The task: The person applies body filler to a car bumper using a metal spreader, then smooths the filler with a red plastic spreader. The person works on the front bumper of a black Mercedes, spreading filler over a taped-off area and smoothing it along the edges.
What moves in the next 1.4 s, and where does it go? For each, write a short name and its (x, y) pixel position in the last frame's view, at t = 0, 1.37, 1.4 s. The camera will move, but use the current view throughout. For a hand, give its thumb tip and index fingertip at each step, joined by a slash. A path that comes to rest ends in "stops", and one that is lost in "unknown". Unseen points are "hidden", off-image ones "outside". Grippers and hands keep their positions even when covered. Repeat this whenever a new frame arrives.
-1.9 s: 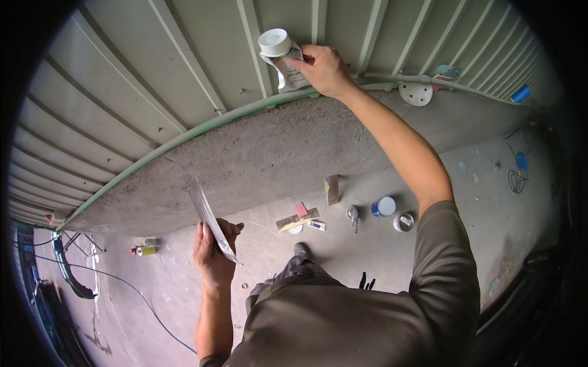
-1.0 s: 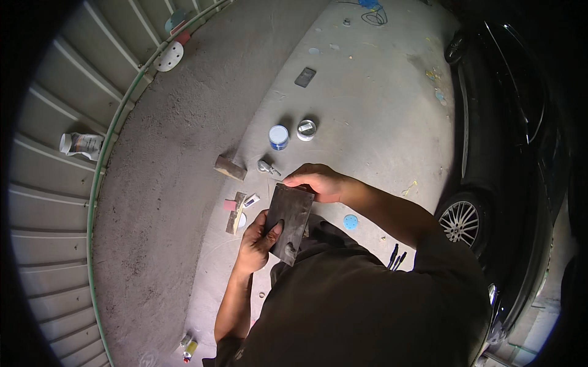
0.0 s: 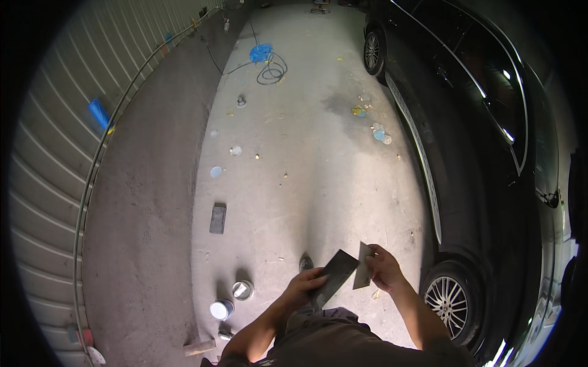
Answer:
dark metal spreader with filler blob: (334, 277) (320, 29) (321, 29)
pale thin metal spreader: (364, 265) (335, 37) (337, 36)
left hand: (325, 278)/(334, 271) (317, 28)/(320, 31) (318, 27)/(320, 30)
right hand: (369, 258)/(365, 250) (337, 36)/(336, 37) (338, 35)/(337, 36)

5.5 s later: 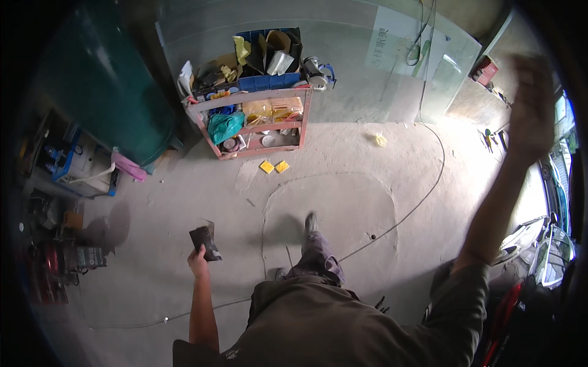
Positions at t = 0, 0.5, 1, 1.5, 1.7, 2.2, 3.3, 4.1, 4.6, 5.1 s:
dark metal spreader with filler blob: (206, 244) (215, 246) (261, 144) (345, 123) (363, 125) (421, 137) (497, 160) hidden hidden hidden
pale thin metal spreader: (210, 227) (208, 229) (273, 135) (357, 124) (373, 126) (426, 139) hidden hidden hidden hidden
red plastic spreader: hidden hidden (360, 75) (441, 138) (456, 165) (483, 194) hidden hidden hidden hidden
left hand: (203, 245)/(204, 245) (211, 245)/(211, 246) (258, 143)/(258, 146) (343, 120)/(344, 121) (364, 122)/(361, 123) (423, 136)/(419, 136) (496, 159)/(498, 161) (516, 151)/(517, 154) (528, 172)/(529, 173) (527, 180)/(528, 181)
right hand: (527, 86)/(513, 62) (305, 97)/(303, 97) (368, 80)/(368, 75) (439, 135)/(444, 133) (458, 157)/(455, 157) (483, 189)/(482, 189) (513, 199)/(510, 201) (527, 199)/(525, 201) (533, 199)/(531, 200) (538, 201)/(536, 203)

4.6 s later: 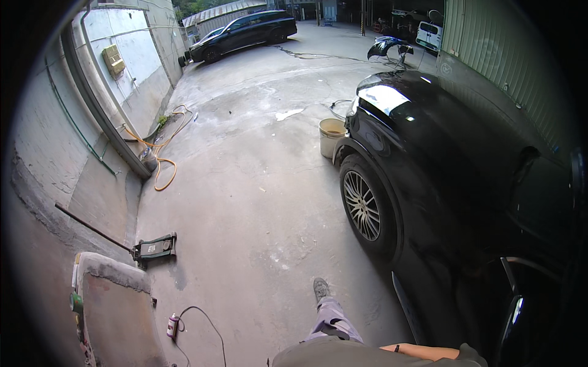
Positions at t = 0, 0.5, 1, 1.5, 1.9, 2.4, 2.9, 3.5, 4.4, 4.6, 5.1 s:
dark metal spreader with filler blob: hidden hidden hidden hidden (273, 90) (312, 66) (346, 55) (364, 47) (393, 43) (395, 42) (410, 44)
pale thin metal spreader: hidden hidden hidden hidden hidden hidden (345, 54) (363, 46) (394, 42) (395, 41) (411, 43)
red plastic spreader: hidden hidden hidden (331, 108) (344, 83) (353, 66) (362, 55) (379, 49) (398, 44) (403, 45) (414, 47)
left hand: (234, 315)/(241, 320) (249, 255)/(253, 255) (245, 133)/(247, 134) (261, 126)/(263, 125) (272, 91)/(273, 90) (310, 66)/(312, 66) (344, 54)/(345, 55) (363, 47)/(364, 47) (392, 42)/(393, 43) (394, 42)/(395, 42) (410, 43)/(410, 44)
right hand: (371, 364)/(367, 361) (345, 249)/(346, 255) (303, 153)/(302, 160) (316, 108)/(315, 113) (323, 92)/(324, 95) (354, 64)/(352, 66) (359, 53)/(361, 56) (377, 48)/(379, 49) (399, 44)/(398, 45) (402, 44)/(402, 45) (415, 48)/(415, 48)

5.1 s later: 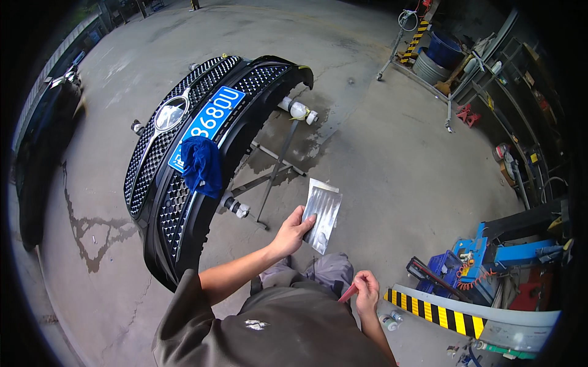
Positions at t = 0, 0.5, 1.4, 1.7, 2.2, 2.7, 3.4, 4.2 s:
dark metal spreader with filler blob: (321, 219) (337, 119) (320, 36) (317, 30) (303, 32) (293, 36) (289, 43) (255, 87)
pale thin metal spreader: (324, 186) (325, 98) (303, 28) (299, 25) (284, 30) (275, 36) (278, 45) hidden
red plastic spreader: (349, 293) (389, 154) (344, 35) (335, 27) (322, 24) (311, 27) (304, 30) (264, 66)
left hand: (314, 215)/(317, 214) (332, 117)/(331, 118) (318, 34)/(316, 37) (316, 29)/(314, 32) (301, 31)/(300, 34) (292, 35)/(291, 37) (292, 42)/(290, 45) (255, 85)/(251, 89)
right hand: (355, 279)/(356, 278) (393, 149)/(387, 140) (349, 38)/(344, 32) (342, 29)/(336, 26) (328, 25)/(322, 23) (317, 26)/(310, 25) (306, 28)/(303, 28) (269, 64)/(266, 67)

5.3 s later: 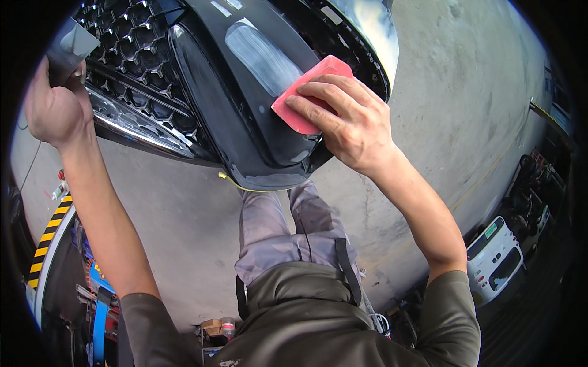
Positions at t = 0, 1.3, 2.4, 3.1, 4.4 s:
dark metal spreader with filler blob: (66, 50) hidden (93, 65) (121, 81) (97, 51)
red plastic spreader: (311, 95) (414, 93) (306, 90) (376, 151) (329, 137)
right hand: (318, 117)/(298, 100) (404, 102)/(411, 74) (307, 82)/(312, 81) (398, 139)/(383, 117) (328, 139)/(329, 134)

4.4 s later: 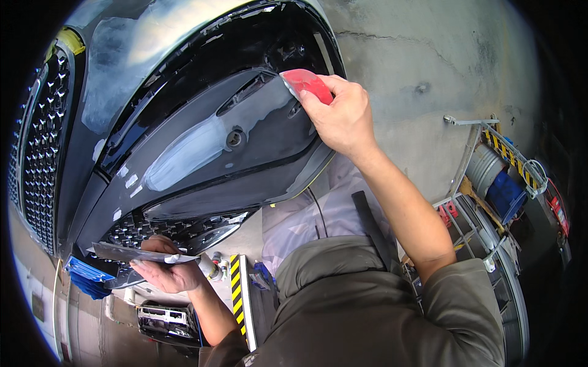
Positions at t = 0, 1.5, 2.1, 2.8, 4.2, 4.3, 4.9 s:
red plastic spreader: (308, 86) (314, 84) (311, 80) (245, 136) (313, 86) (303, 96) (259, 139)
right hand: (308, 91)/(307, 82) (317, 86)/(314, 78) (312, 85)/(309, 77) (245, 141)/(243, 130) (320, 78)/(312, 67) (309, 93)/(298, 81) (282, 134)/(265, 129)

